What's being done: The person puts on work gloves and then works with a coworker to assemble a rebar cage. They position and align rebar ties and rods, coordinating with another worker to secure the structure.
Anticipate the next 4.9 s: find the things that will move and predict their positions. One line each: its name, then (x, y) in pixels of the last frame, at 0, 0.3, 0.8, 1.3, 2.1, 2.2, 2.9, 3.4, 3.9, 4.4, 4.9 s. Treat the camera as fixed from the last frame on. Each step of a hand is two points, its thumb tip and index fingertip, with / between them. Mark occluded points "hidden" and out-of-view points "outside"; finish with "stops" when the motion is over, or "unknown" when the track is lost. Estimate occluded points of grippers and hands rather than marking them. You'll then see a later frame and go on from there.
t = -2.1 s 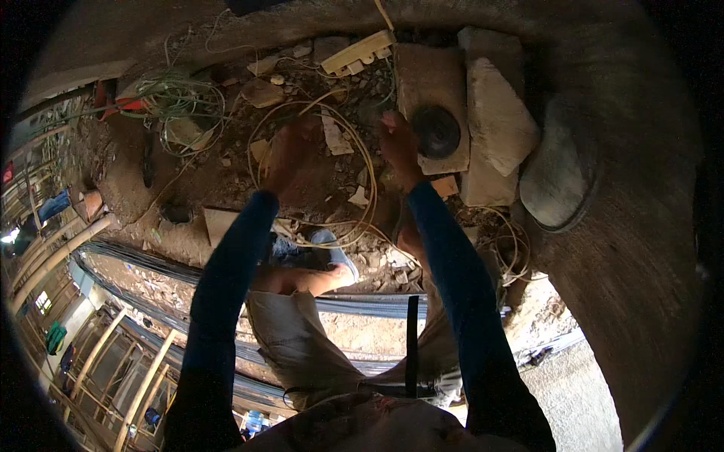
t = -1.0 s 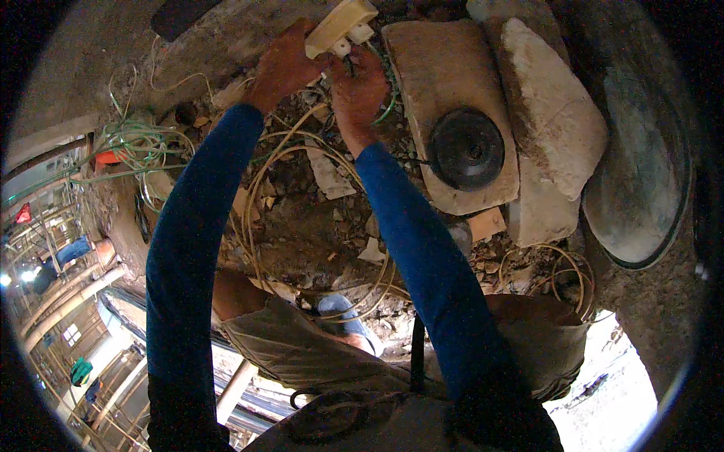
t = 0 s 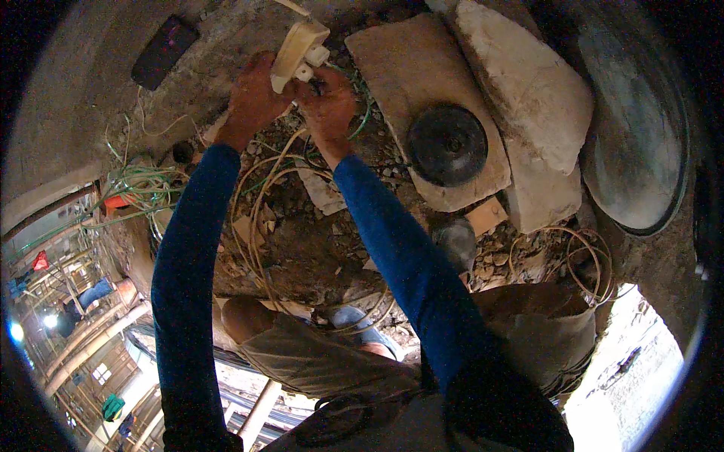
cream power strip: (296, 51) (298, 48) (295, 46) (297, 47) (282, 39) (277, 41) (291, 64) stops
white plug adapter with black cord: (304, 72) (303, 72) (299, 70) (299, 71) (306, 119) (319, 143) (425, 243) stops
black and white work gloves: hidden hidden hidden hidden hidden hidden (554, 390) (562, 325) (551, 334) (537, 347) (538, 333)
left hand: (290, 82)/(275, 60) (291, 83)/(275, 60) (284, 83)/(276, 56) (288, 79)/(280, 55) (273, 73)/(264, 42) (270, 70)/(259, 46) (309, 225)/(303, 201) (313, 241)/(311, 220) (307, 241)/(306, 222) (315, 242)/(315, 224) (318, 250)/(320, 233)
right hand: (298, 85)/(312, 71) (293, 86)/(310, 70) (288, 82)/(305, 71) (289, 83)/(306, 73) (302, 137)/(328, 111) (313, 162)/(342, 137) (606, 370)/(622, 365) (558, 334)/(570, 332) (575, 346)/(578, 345) (553, 354)/(554, 355) (552, 333)/(553, 332)

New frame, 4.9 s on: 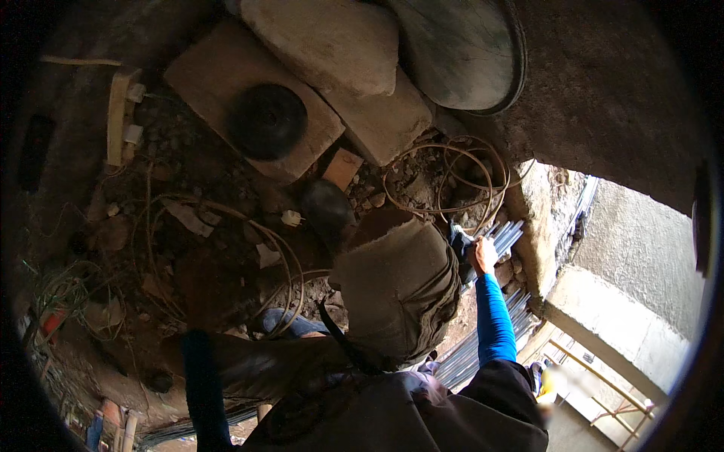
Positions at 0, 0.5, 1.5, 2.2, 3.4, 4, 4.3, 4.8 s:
black and white work gloves: (463, 249) (509, 261) (649, 381) (562, 438) outside (530, 419) (558, 403) (579, 377)
left hand: (210, 271)/(204, 256) (236, 325)/(231, 309) outside (608, 346)/(607, 339) (573, 377)/(570, 372) (560, 397)/(558, 393) (553, 391)/(551, 385) (594, 341)/(592, 338)
right hand: (476, 242)/(477, 240) (532, 268)/(533, 259) (638, 400)/(637, 393) (565, 446)/(559, 446) outside (536, 428)/(533, 428) (562, 411)/(560, 411) (585, 384)/(583, 384)

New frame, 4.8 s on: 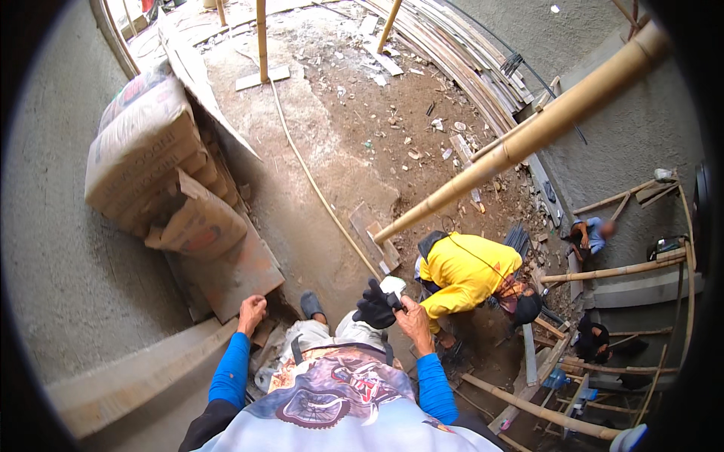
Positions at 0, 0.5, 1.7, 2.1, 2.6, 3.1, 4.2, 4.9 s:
black and white work gloves: (380, 302) (360, 182) (364, 55) (375, 49) (371, 23) (381, 24) outside outside
left hand: (264, 303)/(264, 303) (264, 278)/(262, 282) (270, 57)/(270, 61) (289, 76)/(287, 80) (314, 35)/(313, 39) (309, 7)/(308, 10) outside (313, 2)/(312, 5)
right hand: (396, 309)/(399, 307) (378, 181)/(379, 179) (373, 55)/(376, 57) (380, 50)/(382, 53) (378, 22)/(381, 24) (384, 24)/(384, 26) outside outside

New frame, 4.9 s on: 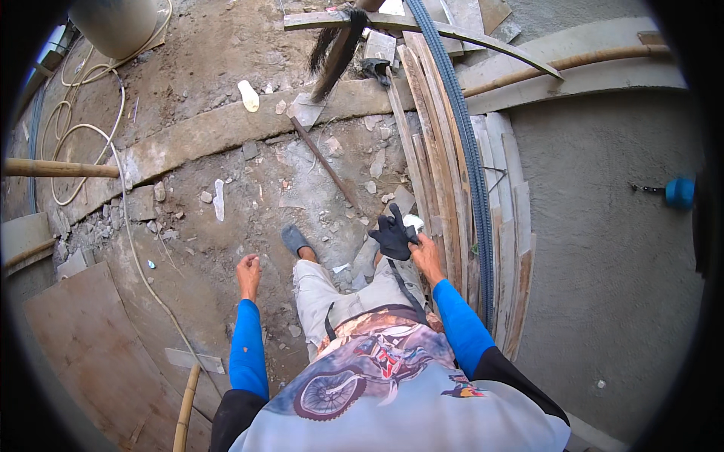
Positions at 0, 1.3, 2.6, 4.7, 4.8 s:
black and white work gloves: (396, 233) (350, 217) (392, 246) (455, 228) (460, 247)
long wooden plank: (414, 181) (414, 181) (413, 206) (458, 228) (458, 233)
left hand: (256, 259)/(256, 257) (359, 223)/(354, 217) (404, 183)/(400, 184) (469, 188)/(468, 191) (470, 188)/(470, 191)
right hand: (409, 245)/(414, 244) (365, 220)/(366, 217) (387, 244)/(387, 245) (450, 232)/(449, 227) (454, 249)/(453, 243)

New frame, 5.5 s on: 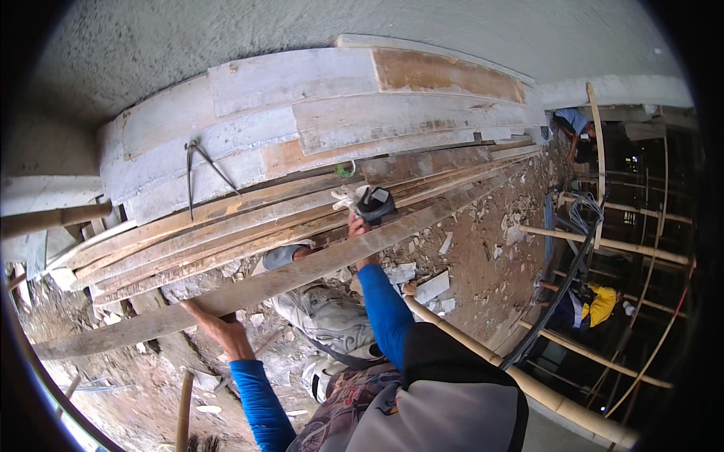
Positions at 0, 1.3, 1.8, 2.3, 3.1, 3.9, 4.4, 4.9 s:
black and white work gloves: (369, 203) (355, 229) (366, 240) (328, 232) (203, 437) outside outside outside
long wooden plank: (334, 258) (241, 235) (245, 222) (207, 240) (207, 240) hidden hidden hidden
left hand: (183, 307)/(185, 297) (181, 248)/(200, 248) (184, 235)/(198, 237) (259, 300)/(257, 303) outside/(246, 441) unknown
right hand: (367, 219)/(352, 212) (364, 237)/(360, 237) (378, 247)/(377, 245) (343, 233)/(343, 228) (191, 428)/(185, 430) outside outside outside

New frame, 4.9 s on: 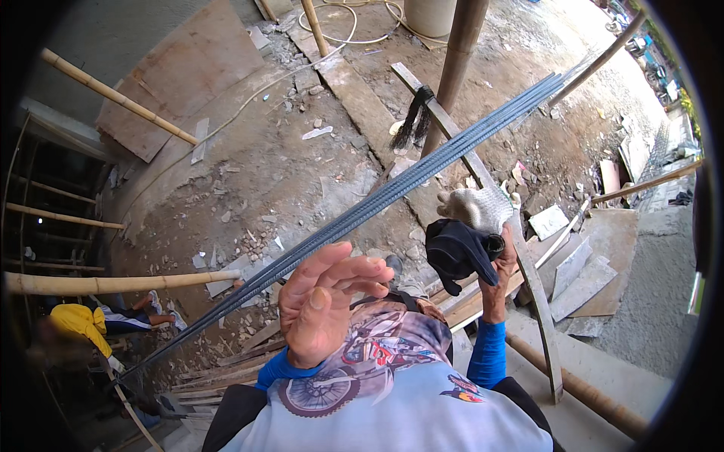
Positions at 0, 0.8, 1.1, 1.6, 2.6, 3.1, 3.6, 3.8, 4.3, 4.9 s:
black and white work gloves: (466, 237) (417, 272) (416, 259) (419, 259) (417, 263) (414, 260) (413, 252) (410, 223) (389, 145) (379, 137)
left hand: (315, 293)/(339, 237) (346, 376)/(318, 307) (337, 374)/(309, 311) (327, 373)/(306, 308) (328, 389)/(313, 320) (344, 385)/(324, 323) (358, 370)/(339, 324) (387, 343)/(381, 291) (402, 301)/(422, 291) (403, 310)/(413, 282)
right hand: (476, 246)/(490, 221) (429, 281)/(442, 243) (431, 270)/(448, 234) (436, 271)/(448, 237) (430, 268)/(440, 243) (426, 266)/(441, 238) (424, 258)/(441, 230) (422, 222)/(426, 214) (431, 129)/(420, 114) (418, 124)/(409, 114)

